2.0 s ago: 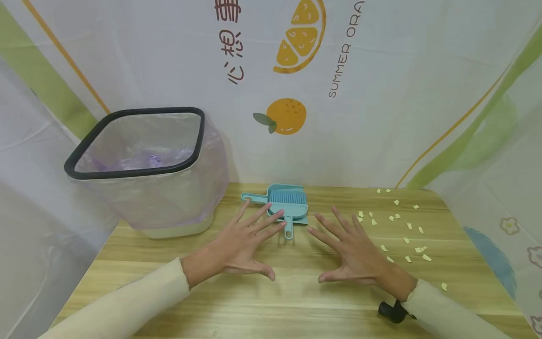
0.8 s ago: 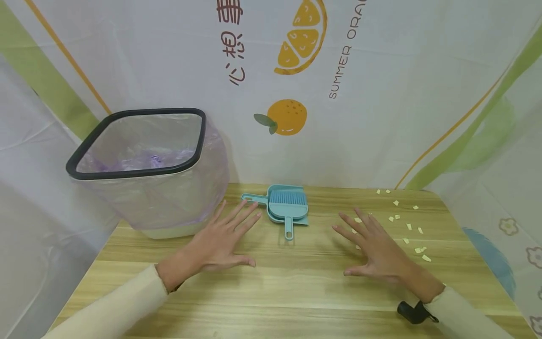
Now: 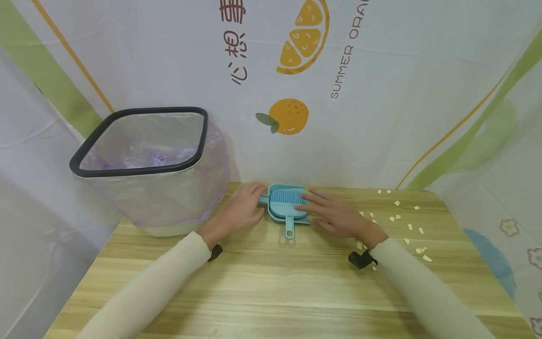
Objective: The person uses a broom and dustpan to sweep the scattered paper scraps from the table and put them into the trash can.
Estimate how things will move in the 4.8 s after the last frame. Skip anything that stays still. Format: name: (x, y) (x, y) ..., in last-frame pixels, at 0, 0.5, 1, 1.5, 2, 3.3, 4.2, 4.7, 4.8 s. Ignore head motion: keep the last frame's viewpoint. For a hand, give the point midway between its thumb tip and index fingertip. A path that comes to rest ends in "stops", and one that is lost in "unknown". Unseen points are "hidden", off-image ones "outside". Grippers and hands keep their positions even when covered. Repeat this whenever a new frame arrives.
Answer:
small light blue dustpan: (286, 203) (286, 203) (286, 202) (285, 201) (286, 202) (291, 211) (290, 231) (292, 245) (292, 246)
small light blue hand broom: (289, 208) (289, 208) (289, 208) (289, 208) (289, 209) (294, 217) (294, 239) (296, 251) (296, 253)
left hand: (260, 199) (260, 200) (261, 199) (262, 198) (262, 199) (266, 207) (263, 229) (263, 243) (264, 245)
right hand: (301, 215) (288, 214) (284, 216) (282, 218) (283, 220) (288, 233) (288, 257) (288, 272) (288, 274)

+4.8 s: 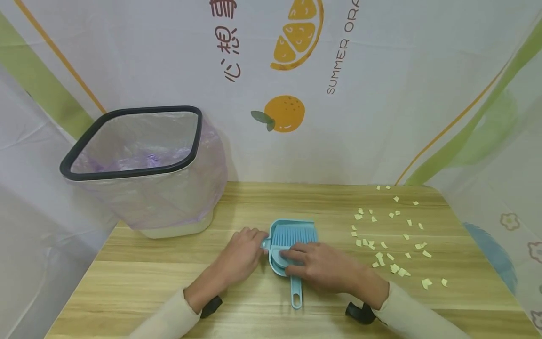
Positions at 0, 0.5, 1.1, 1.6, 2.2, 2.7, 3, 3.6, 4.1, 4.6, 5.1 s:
small light blue hand broom: (294, 252) (293, 257) (294, 256) (292, 253) (315, 228) (344, 225) (359, 225) (386, 231) (390, 230) (381, 227) (369, 226)
right hand: (287, 274) (287, 277) (290, 275) (291, 267) (314, 236) (340, 220) (354, 216) (377, 214) (375, 217) (367, 224) (360, 227)

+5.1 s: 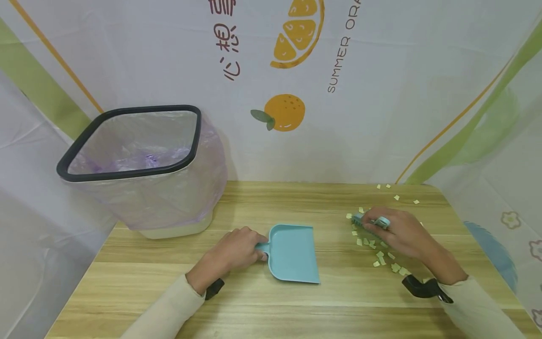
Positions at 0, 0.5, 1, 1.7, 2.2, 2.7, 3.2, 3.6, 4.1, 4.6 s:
small light blue hand broom: (370, 225) (364, 231) (355, 236) (382, 243) (389, 248) (376, 248) (366, 244) (378, 242) (372, 245) (361, 242)
bunch of pale yellow paper scraps: (370, 243) (369, 245) (363, 248) (361, 250) (361, 250) (356, 250) (349, 248) stops
right hand: (361, 226) (355, 232) (350, 242) (369, 227) (377, 231) (363, 231) (352, 226) (363, 225) (355, 228) (341, 230)

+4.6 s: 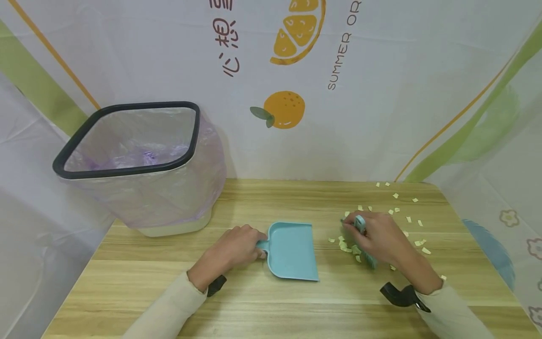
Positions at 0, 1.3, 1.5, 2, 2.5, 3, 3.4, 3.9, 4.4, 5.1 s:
small light blue hand broom: (360, 240) (367, 249) (365, 248) (351, 242) (340, 238) (331, 239) (326, 242) (313, 241) (327, 241) (309, 247)
bunch of pale yellow paper scraps: (348, 248) (344, 250) (344, 250) (336, 248) (330, 247) (324, 249) (315, 251) (303, 250) (302, 249) (296, 250)
right hand: (340, 228) (353, 231) (349, 229) (334, 228) (325, 234) (318, 235) (310, 232) (300, 229) (315, 224) (294, 228)

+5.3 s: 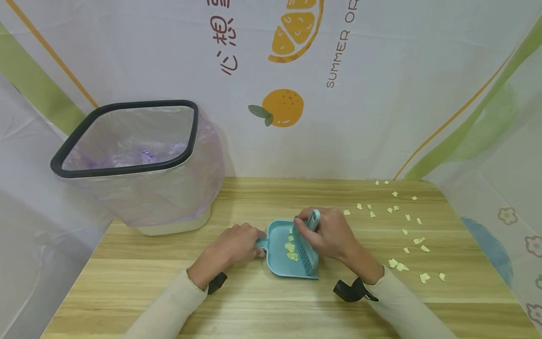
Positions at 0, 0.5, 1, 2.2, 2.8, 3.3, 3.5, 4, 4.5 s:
small light blue hand broom: (306, 243) (326, 233) (342, 221) (374, 197) (363, 199) (356, 207) (354, 211) (349, 222) (343, 230)
right hand: (294, 223) (317, 216) (334, 203) (366, 186) (355, 193) (347, 204) (345, 209) (339, 222) (336, 229)

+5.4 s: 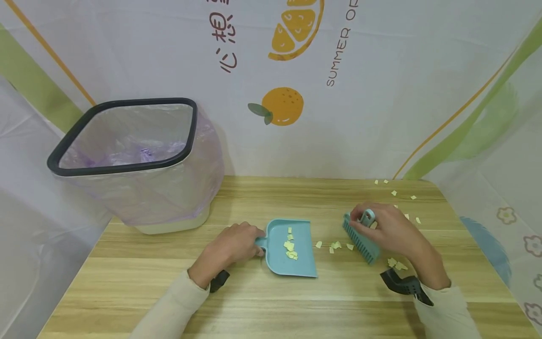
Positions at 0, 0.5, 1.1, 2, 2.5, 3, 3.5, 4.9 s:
small light blue hand broom: (362, 236) (354, 238) (341, 239) (324, 242) (315, 242) (320, 239) (312, 241) (327, 236)
right hand: (348, 223) (339, 222) (324, 224) (309, 227) (301, 225) (306, 222) (296, 223) (315, 217)

